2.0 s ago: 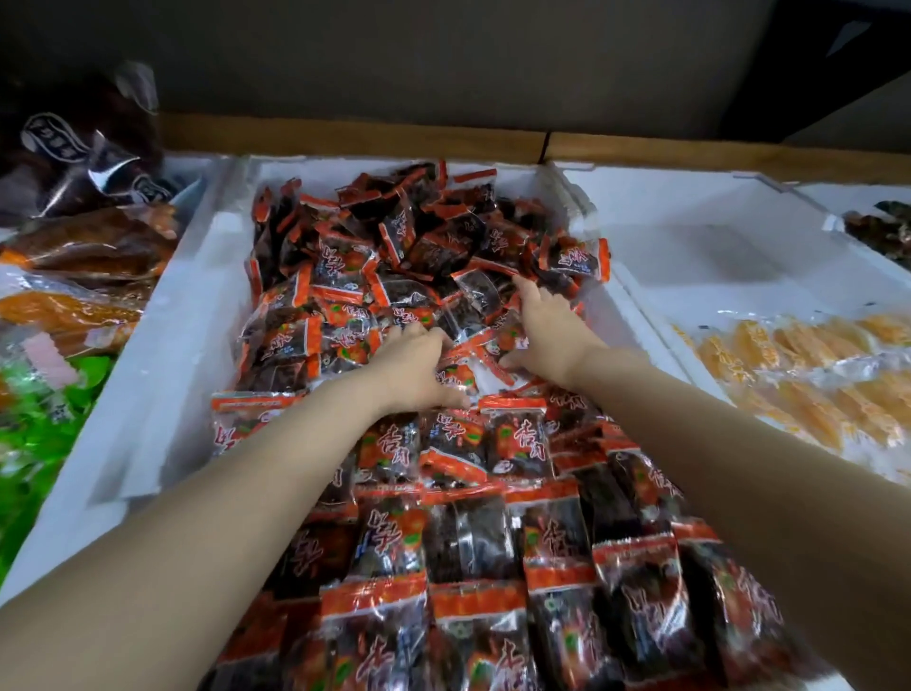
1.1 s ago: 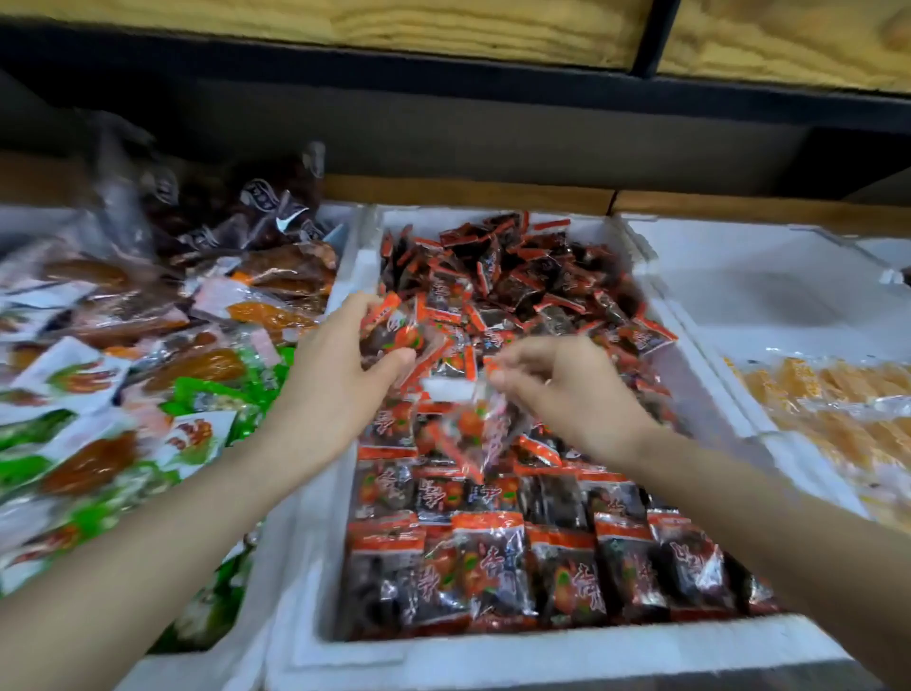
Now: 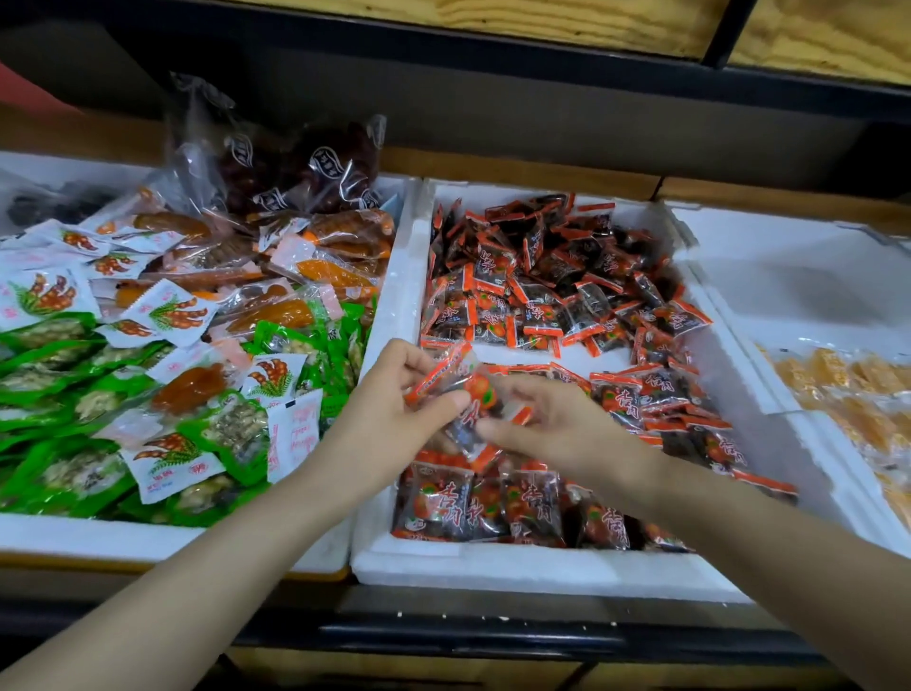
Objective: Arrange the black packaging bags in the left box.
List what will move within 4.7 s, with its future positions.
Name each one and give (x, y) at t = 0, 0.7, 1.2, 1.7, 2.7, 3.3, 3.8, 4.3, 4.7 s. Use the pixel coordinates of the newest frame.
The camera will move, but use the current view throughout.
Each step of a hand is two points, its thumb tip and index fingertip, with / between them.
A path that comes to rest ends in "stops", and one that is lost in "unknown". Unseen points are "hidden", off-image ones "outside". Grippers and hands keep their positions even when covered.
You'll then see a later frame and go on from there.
black and orange snack packet: (444, 382) (449, 474) (439, 495) (477, 499) stops
black and orange snack packet: (487, 420) (498, 467) (484, 495) (539, 501) stops
black and orange snack packet: hidden hidden hidden hidden hidden hidden (495, 346) (495, 377) (438, 422)
black and orange snack packet: hidden hidden hidden hidden (531, 337) (475, 278) (447, 284) (424, 267) (442, 278)
left hand: (467, 392)/(441, 377) (457, 475)/(471, 425) (447, 474)/(474, 426) (529, 351)/(531, 322) (535, 324)/(513, 329) (496, 272)/(491, 274) (463, 283)/(451, 266) (445, 259)/(430, 250) (462, 279)/(449, 264)
right hand: (469, 436)/(463, 398) (494, 443)/(502, 448) (476, 474)/(475, 475) (550, 351)/(548, 318) (565, 319)/(564, 314) (508, 310)/(504, 297) (489, 362)/(486, 329) (469, 367)/(478, 367) (433, 398)/(448, 378)

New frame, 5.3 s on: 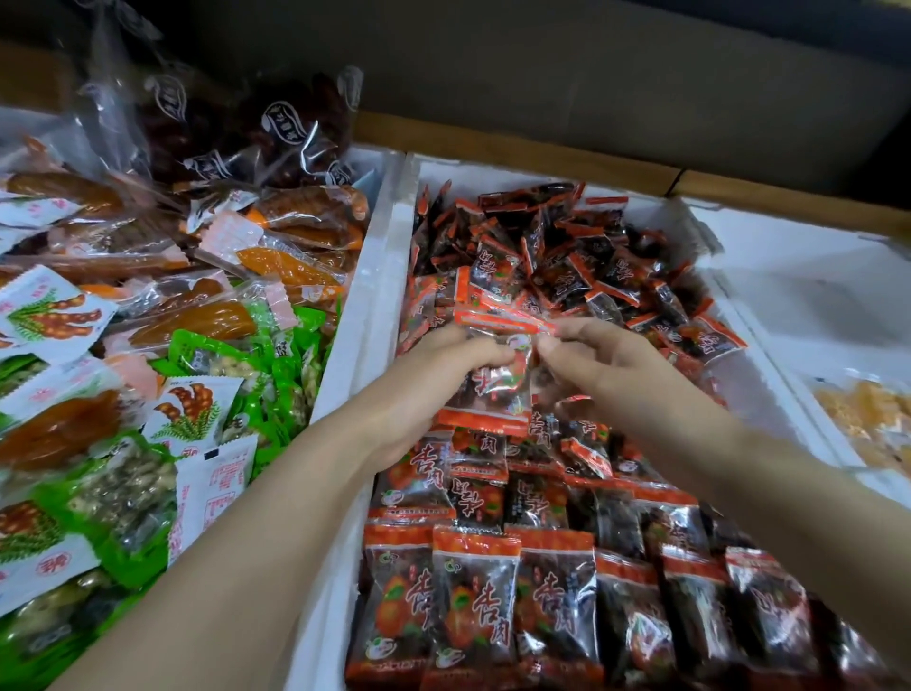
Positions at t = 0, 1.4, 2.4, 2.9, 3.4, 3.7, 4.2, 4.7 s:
black and orange snack packet: (487, 378) (504, 420) (494, 470) (513, 463) (490, 482) stops
black and orange snack packet: (515, 321) (513, 482) (548, 486) (558, 468) (549, 481) (560, 488) stops
black and orange snack packet: (549, 370) (549, 370) (549, 370) (549, 370) (549, 370) (549, 370) (553, 368) (530, 299)
left hand: (533, 356)/(522, 353) (513, 396)/(505, 381) (505, 476)/(520, 389) (515, 419)/(511, 420) (497, 489)/(518, 433) (540, 407)/(545, 371) (566, 386)/(535, 339) (547, 301)/(521, 298)
right hand: (531, 342)/(522, 348) (521, 476)/(533, 436) (541, 485)/(557, 442) (578, 446)/(577, 423) (572, 455)/(555, 430) (591, 399)/(580, 360) (577, 341)/(620, 305) (608, 302)/(637, 283)

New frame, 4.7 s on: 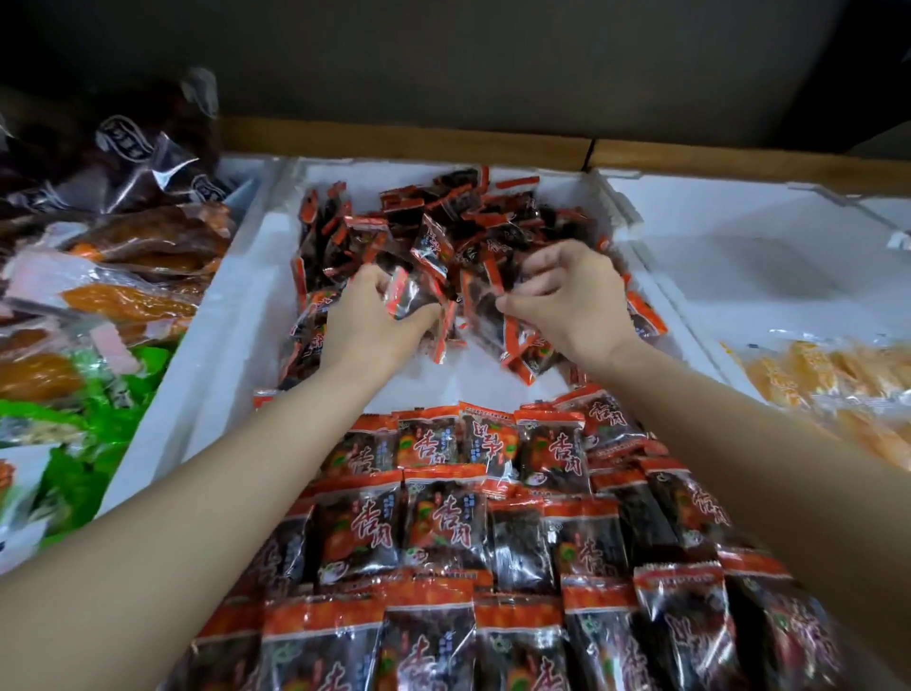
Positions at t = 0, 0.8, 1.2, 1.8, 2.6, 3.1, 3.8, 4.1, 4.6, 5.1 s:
black and orange snack packet: (492, 313) (544, 421) (563, 464) (556, 549) (517, 531) (595, 573) (532, 537) (532, 537) (544, 535) (544, 535)
black and orange snack packet: (414, 302) (464, 375) (470, 396) (515, 431) (493, 416) (556, 476) (611, 489) (602, 532) (612, 526) (612, 526)
left hand: (435, 302)/(402, 303) (515, 383)/(504, 340) (483, 392)/(479, 356) (547, 433)/(540, 404) (495, 409)/(483, 380) (610, 533)/(600, 428) (565, 532)/(559, 458) (567, 531)/(563, 458) (535, 366)/(524, 321) (500, 337)/(504, 313)
right hand: (498, 294)/(524, 268) (528, 390)/(543, 342) (583, 432)/(580, 431) (523, 495)/(534, 543) (511, 492)/(547, 445) (598, 426)/(592, 392) (601, 432)/(598, 456) (570, 482)/(565, 473) (624, 354)/(607, 288) (619, 315)/(615, 290)

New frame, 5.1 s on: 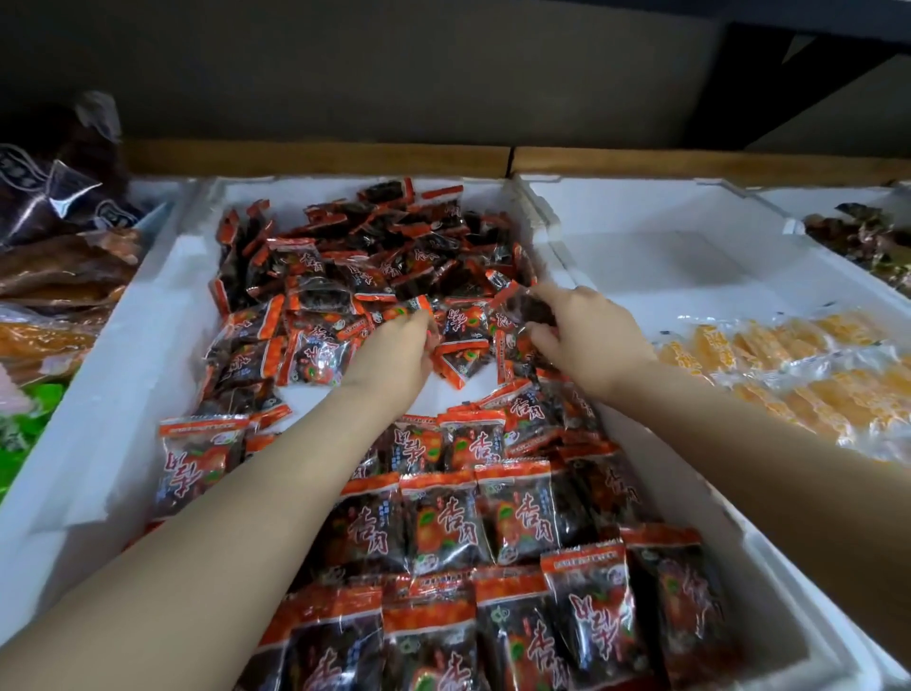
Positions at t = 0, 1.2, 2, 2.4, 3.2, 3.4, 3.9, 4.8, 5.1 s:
black and orange snack packet: (528, 311) (584, 423) (603, 438) (586, 484) (582, 514) (582, 514) hidden hidden hidden
black and orange snack packet: (407, 313) (505, 413) (489, 418) (503, 420) (591, 424) (574, 437) (568, 495) stops
left hand: (426, 344)/(429, 320) (547, 411)/(523, 349) (511, 409)/(474, 381) (519, 416)/(481, 383) (553, 493)/(539, 413) (545, 531)/(536, 432) (524, 524)/(511, 425) (479, 339)/(458, 308) (490, 338)/(449, 316)
right hand: (531, 314)/(527, 291) (561, 464)/(586, 407) (583, 435)/(614, 401) (585, 481)/(554, 414) (586, 402)/(587, 395) (569, 422)/(561, 414) (554, 450)/(532, 446) (516, 361)/(509, 312) (498, 346)/(506, 337)

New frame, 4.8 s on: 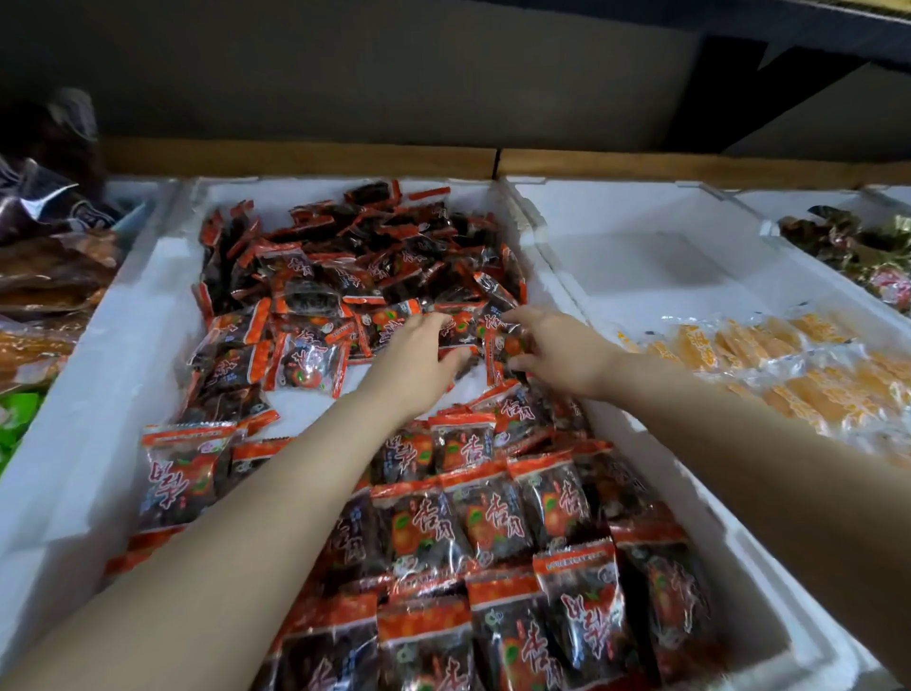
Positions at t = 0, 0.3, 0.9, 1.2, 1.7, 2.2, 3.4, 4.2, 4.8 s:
bunch of black and orange snack packets: (455, 328) (461, 330) (453, 310) (406, 337) (397, 338) (390, 347) (390, 343) (402, 356) (421, 390)
black and orange snack packet: hidden hidden hidden (509, 365) (503, 364) (487, 330) (517, 333) (557, 405) (558, 406)
left hand: (469, 340)/(447, 309) (479, 339)/(438, 317) (489, 300)/(471, 295) (449, 316)/(416, 308) (426, 333)/(406, 324) (419, 336)/(393, 332) (440, 357)/(418, 326) (448, 363)/(428, 339) (383, 307)/(429, 324)
right hand: (505, 362)/(497, 313) (487, 347)/(495, 338) (479, 277)/(485, 287) (512, 365)/(508, 347) (504, 394)/(517, 372) (500, 304)/(504, 301) (517, 339)/(522, 314) (517, 390)/(497, 342) (416, 395)/(411, 323)

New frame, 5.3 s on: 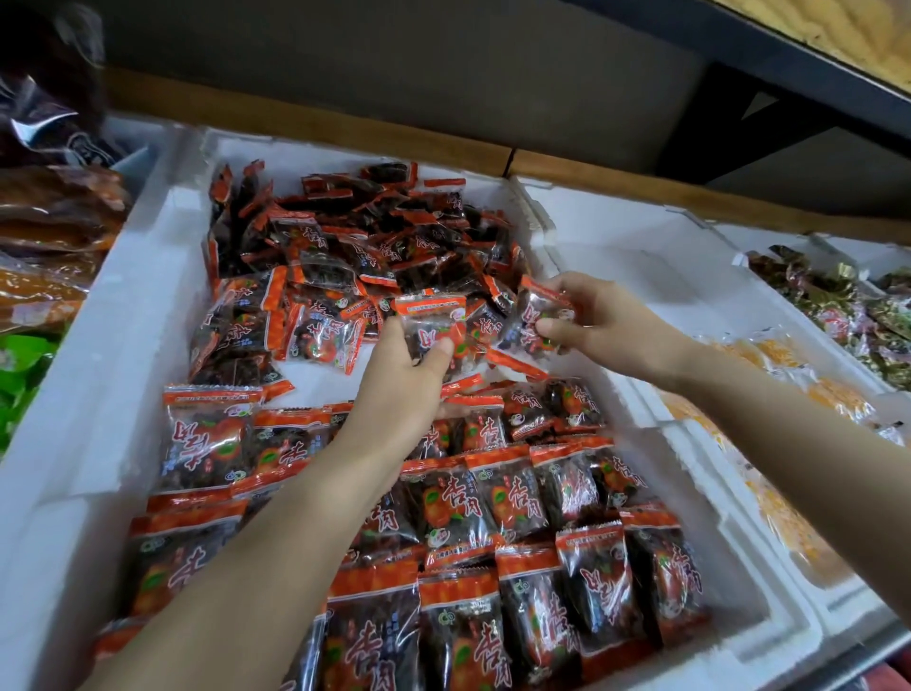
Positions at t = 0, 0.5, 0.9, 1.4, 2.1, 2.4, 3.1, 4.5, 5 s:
bunch of black and orange snack packets: (433, 335) (413, 334) (394, 328) (397, 333) (396, 339) (435, 356) (405, 322) (404, 329) (391, 321)
black and orange snack packet: (531, 326) (529, 398) (535, 410) stops
black and orange snack packet: hidden hidden hidden hidden hidden hidden (508, 331) (478, 335) (491, 303)
left hand: (446, 331)/(440, 319) (420, 322)/(409, 310) (406, 319)/(401, 312) (412, 323)/(410, 317) (409, 328)/(395, 321) (410, 300)/(441, 315) (409, 313)/(386, 304) (404, 318)/(383, 307) (397, 312)/(375, 298)
right hand: (535, 322)/(531, 312) (519, 376)/(489, 363) (515, 333)/(489, 298) (472, 316)/(462, 277) (519, 331)/(501, 305) (471, 300)/(452, 258) (486, 361)/(528, 357) (476, 349)/(455, 310) (522, 300)/(510, 291)

